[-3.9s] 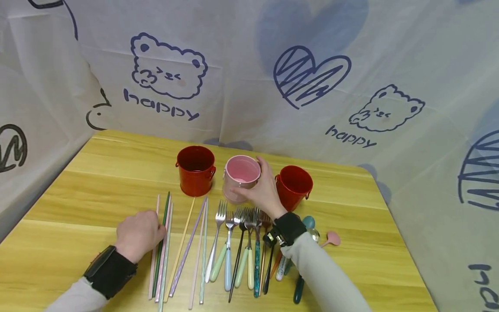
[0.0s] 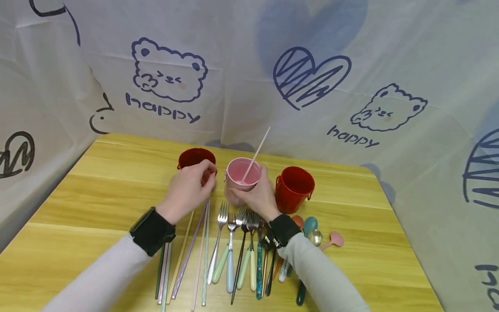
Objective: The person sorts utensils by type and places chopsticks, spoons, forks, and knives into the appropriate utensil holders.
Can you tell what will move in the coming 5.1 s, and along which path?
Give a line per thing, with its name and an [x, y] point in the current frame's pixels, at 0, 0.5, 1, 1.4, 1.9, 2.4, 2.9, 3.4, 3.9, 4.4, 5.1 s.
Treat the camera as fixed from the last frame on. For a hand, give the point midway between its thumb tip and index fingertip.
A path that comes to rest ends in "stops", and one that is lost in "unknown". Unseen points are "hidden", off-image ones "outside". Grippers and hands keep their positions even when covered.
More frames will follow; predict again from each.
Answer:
dark green chopstick: [161, 258] [161, 258] [161, 258] [165, 245] [158, 244] [154, 243] [155, 224] [169, 191] [194, 161] [220, 135] [232, 165]
left hand: [216, 174] [186, 201] [165, 232] [167, 233] [167, 232] [165, 228] [166, 210] [179, 186] [201, 162] [226, 140] [239, 166]

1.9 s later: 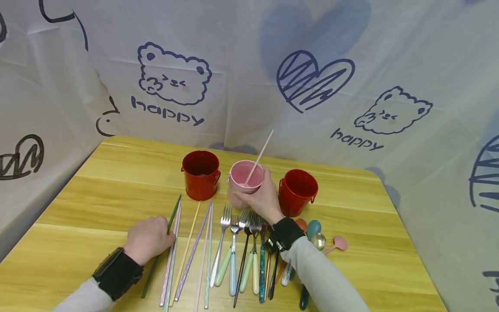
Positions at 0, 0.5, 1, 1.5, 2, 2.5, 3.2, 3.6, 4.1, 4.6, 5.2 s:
dark green chopstick: [162, 245] [158, 244] [159, 226] [173, 193] [198, 163] [223, 138] [235, 167] [229, 172] stops
left hand: [170, 234] [169, 229] [170, 212] [182, 187] [205, 164] [230, 143] [242, 168] [227, 184] [193, 204] [174, 223] [175, 229]

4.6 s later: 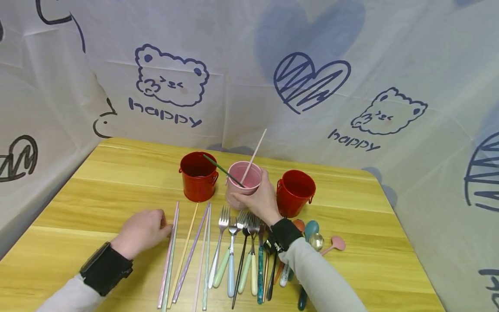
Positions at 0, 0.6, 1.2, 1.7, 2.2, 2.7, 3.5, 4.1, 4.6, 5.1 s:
pink chopstick: [169, 254] [170, 253] [166, 254] [162, 252] [163, 236] [177, 208] [195, 169] [216, 157] [235, 167] [231, 160]
left hand: [172, 225] [173, 231] [174, 232] [175, 231] [174, 220] [181, 199] [197, 167] [216, 158] [234, 164] [232, 160]

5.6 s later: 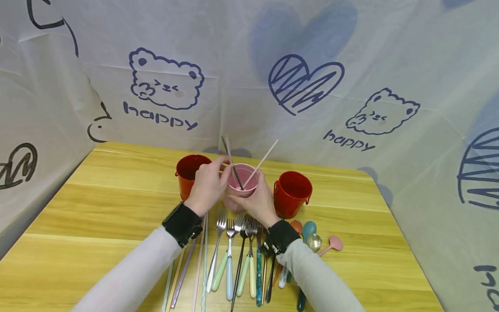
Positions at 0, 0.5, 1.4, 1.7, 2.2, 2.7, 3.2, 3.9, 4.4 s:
pale mint chopstick: [169, 276] [169, 276] [169, 276] [169, 276] [170, 266] [165, 266] [160, 266] [164, 253] [171, 235]
left hand: [231, 164] [227, 175] [190, 205] [178, 222] [176, 239] [173, 240] [173, 240] [177, 224] [183, 209]

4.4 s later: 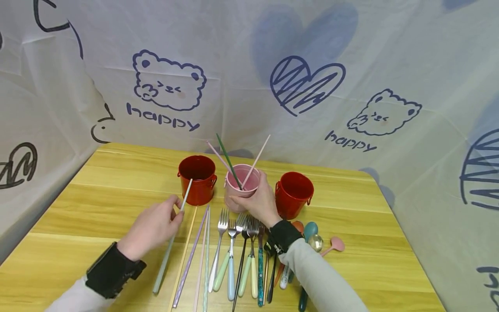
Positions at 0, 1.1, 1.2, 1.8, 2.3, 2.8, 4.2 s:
pale mint chopstick: [174, 235] [203, 154] [203, 147] [222, 157] [227, 178] [226, 174] [226, 174]
left hand: [185, 209] [203, 146] [202, 139] [223, 146] [218, 177] [208, 196] [190, 236]

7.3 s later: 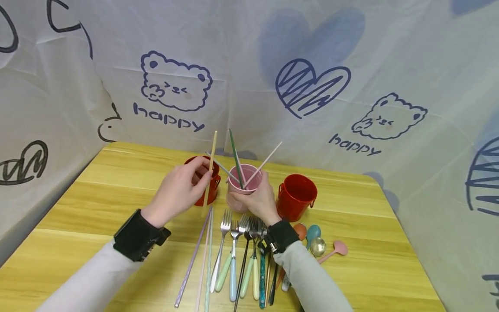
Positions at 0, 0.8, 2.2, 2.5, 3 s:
yellow chopstick: [210, 174] [237, 143] [244, 162] stops
left hand: [213, 172] [238, 144] [211, 199] [200, 212] [198, 237]

